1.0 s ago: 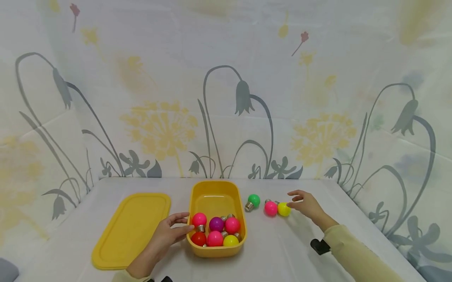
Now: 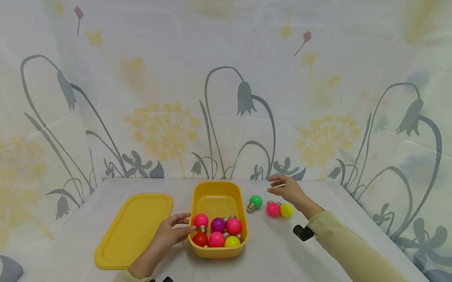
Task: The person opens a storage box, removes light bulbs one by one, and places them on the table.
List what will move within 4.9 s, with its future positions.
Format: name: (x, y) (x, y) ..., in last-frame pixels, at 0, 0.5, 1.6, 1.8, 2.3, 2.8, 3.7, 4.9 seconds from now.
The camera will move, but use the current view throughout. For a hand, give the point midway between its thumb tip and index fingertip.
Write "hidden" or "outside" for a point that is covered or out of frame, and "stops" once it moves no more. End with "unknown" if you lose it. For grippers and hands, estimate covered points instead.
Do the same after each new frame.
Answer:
pink light bulb: (201, 222) (201, 222) (201, 222) (201, 222) (200, 221) (203, 213) (221, 197) (261, 206)
right hand: (269, 185) (251, 181) (206, 202) (204, 212) (202, 218) (205, 210) (226, 195) (265, 204)

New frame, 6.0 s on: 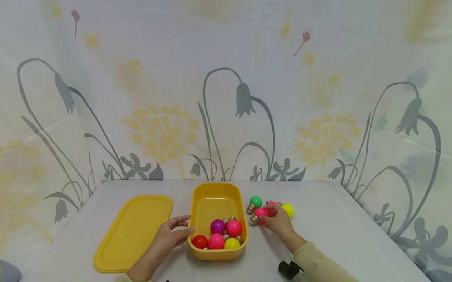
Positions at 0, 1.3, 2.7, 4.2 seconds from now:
pink light bulb: (260, 215) (267, 229) stops
purple light bulb: (218, 226) (218, 226) (218, 226) (213, 208)
right hand: (264, 212) (255, 191) (216, 206) (214, 205)

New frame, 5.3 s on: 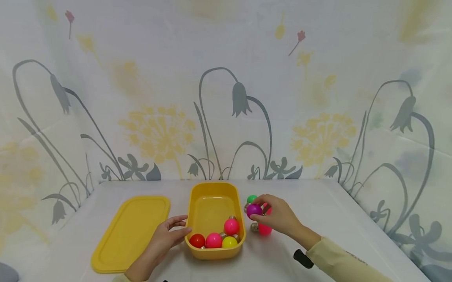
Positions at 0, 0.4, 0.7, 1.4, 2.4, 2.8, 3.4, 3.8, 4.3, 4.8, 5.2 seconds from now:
purple light bulb: (254, 211) (270, 215) (278, 216) (278, 221) stops
right hand: (254, 211) (268, 213) (277, 215) (276, 220) (275, 210) (270, 203) (252, 196) (237, 191) (219, 202) (206, 202) (207, 219)

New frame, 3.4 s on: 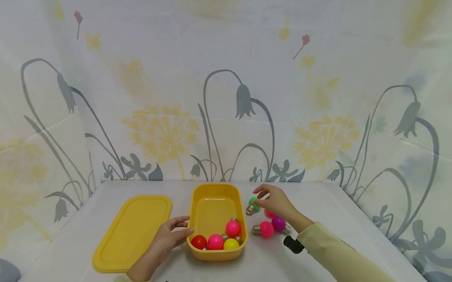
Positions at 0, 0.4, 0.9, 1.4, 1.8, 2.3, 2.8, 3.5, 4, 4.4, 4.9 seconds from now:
pink light bulb: (233, 228) (233, 228) (233, 228) (233, 228) (233, 228) (200, 229) (199, 229) (211, 226) (221, 224) (236, 223) (261, 225)
right hand: (255, 198) (240, 193) (221, 203) (209, 203) (209, 220) (205, 227) (205, 226) (216, 224) (227, 223) (241, 221) (265, 224)

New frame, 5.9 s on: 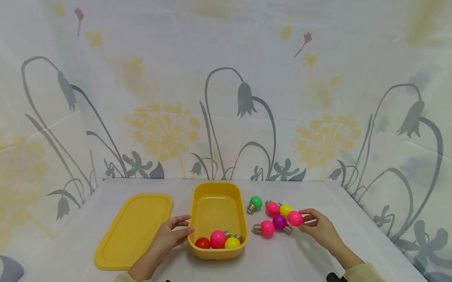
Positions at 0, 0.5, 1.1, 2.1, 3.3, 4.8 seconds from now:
right hand: (299, 218) (299, 222) (301, 221) (289, 202) (241, 193) (206, 229)

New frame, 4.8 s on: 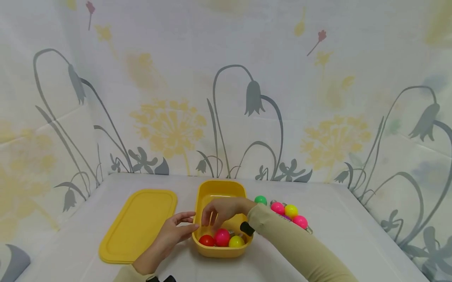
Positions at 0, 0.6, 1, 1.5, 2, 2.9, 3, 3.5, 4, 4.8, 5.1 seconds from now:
red light bulb: (207, 240) (207, 240) (207, 240) (214, 232) (230, 224) (263, 220) (267, 221) (280, 228) (284, 233) stops
right hand: (211, 228) (210, 238) (211, 237) (217, 228) (233, 220) (265, 218) (269, 218) (282, 226) (287, 230) (288, 226) (285, 216)

